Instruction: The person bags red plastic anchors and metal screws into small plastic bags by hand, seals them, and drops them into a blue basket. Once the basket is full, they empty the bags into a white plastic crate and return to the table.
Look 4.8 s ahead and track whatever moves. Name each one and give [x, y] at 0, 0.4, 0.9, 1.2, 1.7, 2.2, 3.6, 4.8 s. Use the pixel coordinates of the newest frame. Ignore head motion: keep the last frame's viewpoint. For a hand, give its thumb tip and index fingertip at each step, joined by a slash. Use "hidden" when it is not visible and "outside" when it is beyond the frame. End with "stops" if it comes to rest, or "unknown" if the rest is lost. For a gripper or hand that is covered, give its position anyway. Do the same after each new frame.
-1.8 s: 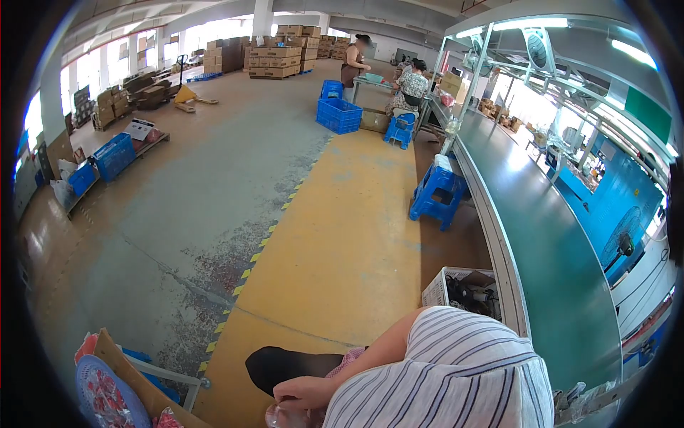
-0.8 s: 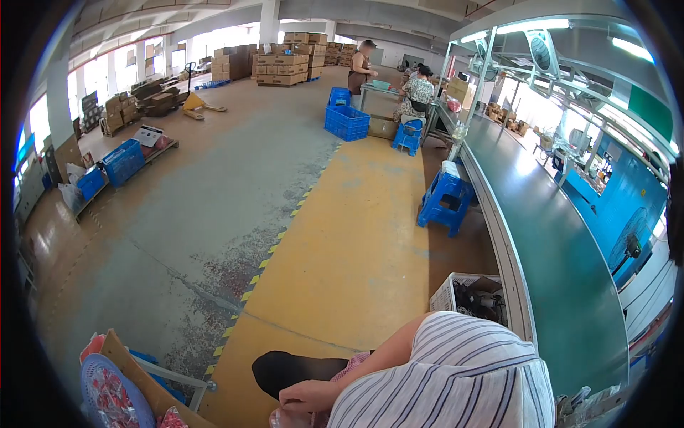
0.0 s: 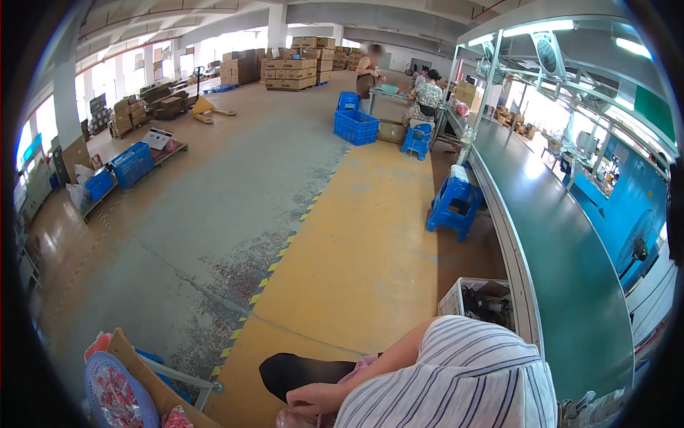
bundle of small clear bags: hidden hidden hidden hidden [287, 425] [283, 425] [287, 422] [302, 422]
left hand: [288, 415]/[290, 407] [288, 415]/[287, 409] [289, 413]/[298, 415] [291, 412]/[300, 413] [292, 413]/[300, 409] [299, 417]/[301, 414] [296, 410]/[297, 406] [312, 410]/[304, 404]
right hand: [294, 413]/[299, 408] [294, 412]/[298, 408] [293, 407]/[297, 406] [298, 409]/[300, 407] [298, 409]/[303, 408] [298, 408]/[308, 408] [301, 404]/[294, 399] [301, 399]/[299, 405]

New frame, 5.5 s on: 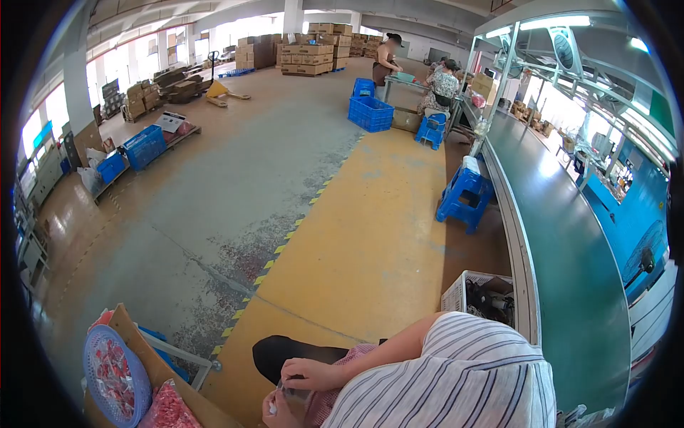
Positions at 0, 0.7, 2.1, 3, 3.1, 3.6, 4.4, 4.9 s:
small clear zip bag: [283, 384] [288, 384] outside outside outside outside outside outside
bundle of small clear bags: [273, 408] [271, 409] outside outside outside outside outside outside
left hand: [289, 397]/[274, 386] [272, 392]/[279, 388] outside outside outside outside outside outside
right hand: [289, 385]/[286, 382] [289, 377]/[288, 377] outside outside outside outside outside outside

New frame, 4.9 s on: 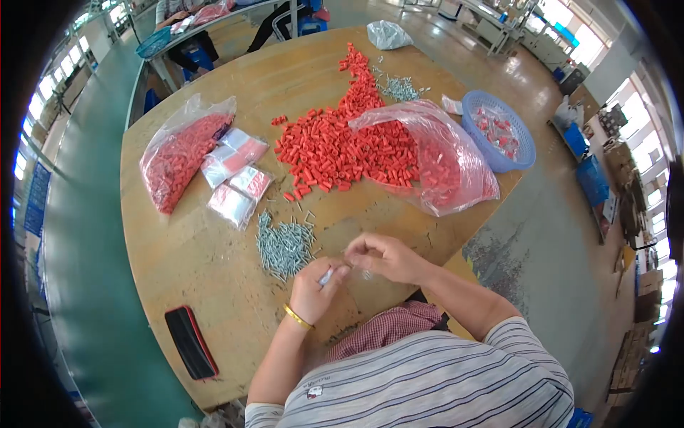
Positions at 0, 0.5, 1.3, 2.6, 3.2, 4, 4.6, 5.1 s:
small clear zip bag: [361, 271] [341, 256] [360, 269] [342, 262] [340, 260] [352, 279] [342, 271] [327, 253]
bundle of small clear bags: [326, 277] [309, 276] [328, 283] [327, 281] [327, 284] [341, 295] [331, 286] [316, 277]
pinch of red plastic anchors: hidden hidden hidden [346, 218] [341, 258] [353, 276] [342, 268] [323, 252]
pinch of metal screws: hidden hidden hidden hidden hidden hidden [319, 231] [335, 244]
left hand: [348, 273]/[345, 265] [326, 271]/[324, 267] [346, 282]/[343, 277] [335, 277]/[333, 271] [334, 277]/[333, 268] [346, 291]/[346, 284] [335, 282]/[334, 276] [321, 270]/[320, 263]
right hand: [356, 259]/[349, 252] [385, 132]/[392, 132] [377, 142]/[392, 140] [351, 225]/[345, 213] [348, 263]/[338, 254] [311, 232]/[312, 223] [319, 227]/[320, 226] [335, 240]/[333, 241]

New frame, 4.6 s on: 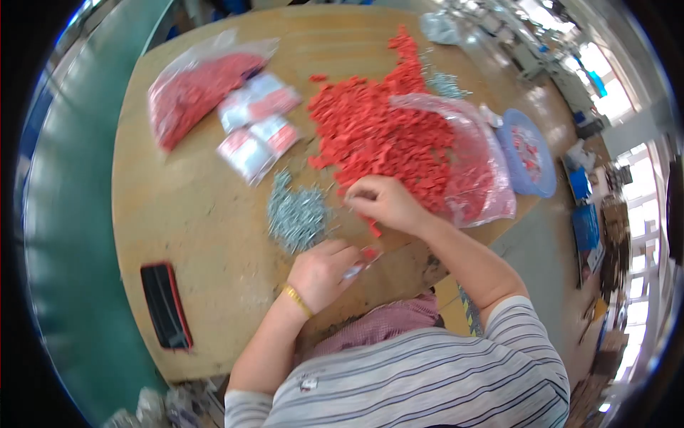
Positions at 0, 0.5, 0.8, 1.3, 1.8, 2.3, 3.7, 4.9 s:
small clear zip bag: [368, 257] [356, 234] [356, 235] [358, 240] [355, 236] [358, 243] [348, 245] [346, 240]
bundle of small clear bags: [352, 272] [338, 258] [344, 264] [341, 265] [304, 247] [310, 252] [313, 248] [312, 245]
pinch of red plastic anchors: [369, 254] [352, 232] [352, 234] [358, 236] [359, 241] [365, 248] hidden [350, 248]
pinch of metal screws: [347, 207] [370, 226] [362, 229] [362, 240] [362, 251] [365, 258] hidden [347, 255]
left hand: [357, 268]/[358, 261] [344, 252]/[346, 244] [345, 254]/[350, 246] [348, 256]/[353, 246] [332, 247]/[334, 239] [334, 251]/[339, 242] [341, 243]/[342, 240] [339, 238]/[341, 230]
right hand: [350, 202]/[349, 201] [373, 221]/[368, 222] [367, 229]/[361, 230] [372, 237]/[367, 229] [374, 218]/[366, 212] [362, 231]/[355, 233] [356, 242]/[356, 238] [361, 232]/[357, 229]

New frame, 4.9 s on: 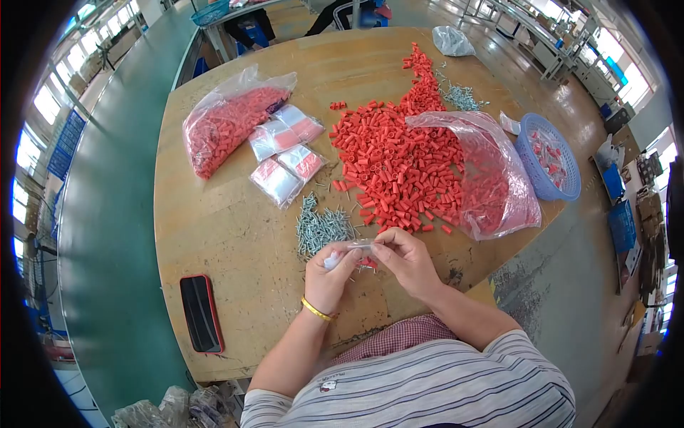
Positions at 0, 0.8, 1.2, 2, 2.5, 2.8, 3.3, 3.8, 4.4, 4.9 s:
small clear zip bag: [363, 255] [365, 260] [369, 262] [366, 255] [371, 252] [374, 253] [545, 169] hidden hidden hidden
bundle of small clear bags: [332, 260] [335, 263] [333, 261] [330, 258] [335, 259] [336, 260] [356, 270] [366, 275] [359, 271] [340, 258]
pinch of red plastic anchors: [367, 262] [364, 266] [367, 268] [368, 260] [374, 254] [447, 221] [544, 168] hidden hidden hidden
left hand: [356, 254]/[359, 246] [358, 252]/[361, 251] [356, 254]/[358, 252] [353, 249]/[357, 245] [363, 252]/[363, 247] [360, 253]/[361, 250] [367, 257]/[369, 248] [367, 252]/[376, 247] [369, 255]/[369, 253] [361, 252]/[363, 250]
right hand: [376, 247]/[373, 245] [371, 252]/[372, 251] [378, 255]/[378, 255] [377, 247]/[372, 244] [385, 246]/[385, 243] [384, 252]/[385, 248] [557, 163]/[555, 162] [394, 271]/[396, 263] [390, 252]/[389, 250] [384, 250]/[382, 250]

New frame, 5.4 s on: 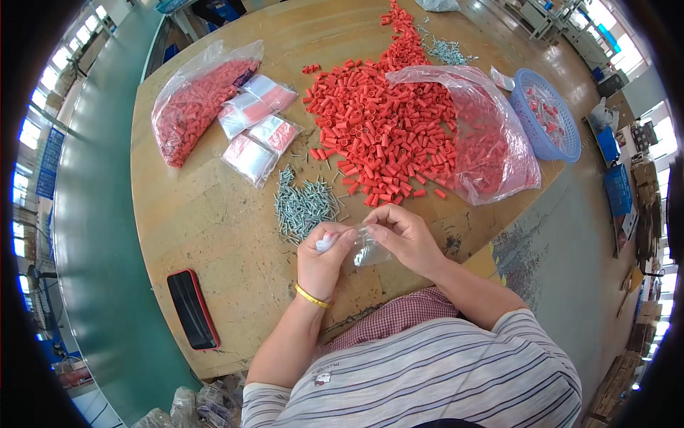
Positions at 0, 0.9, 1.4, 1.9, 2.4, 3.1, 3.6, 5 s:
bundle of small clear bags: [326, 242] [334, 244] [335, 244] [346, 251] [352, 256] [341, 249] [358, 263] [348, 250]
small clear zip bag: [370, 246] [364, 230] [358, 229] [359, 237] [367, 244] [366, 244] [377, 236] [358, 238]
left hand: [353, 235]/[351, 232] [359, 242]/[353, 238] [357, 238]/[351, 234] [354, 240]/[349, 236] [352, 249]/[358, 237] [355, 247]/[354, 242] [371, 258]/[368, 249] [348, 248]/[348, 238]
right hand: [371, 229]/[367, 225] [379, 226]/[382, 212] [370, 232]/[375, 226] [366, 240]/[373, 237] [374, 235]/[379, 233] [371, 241]/[377, 239] [385, 233]/[387, 232] [367, 230]/[357, 225]

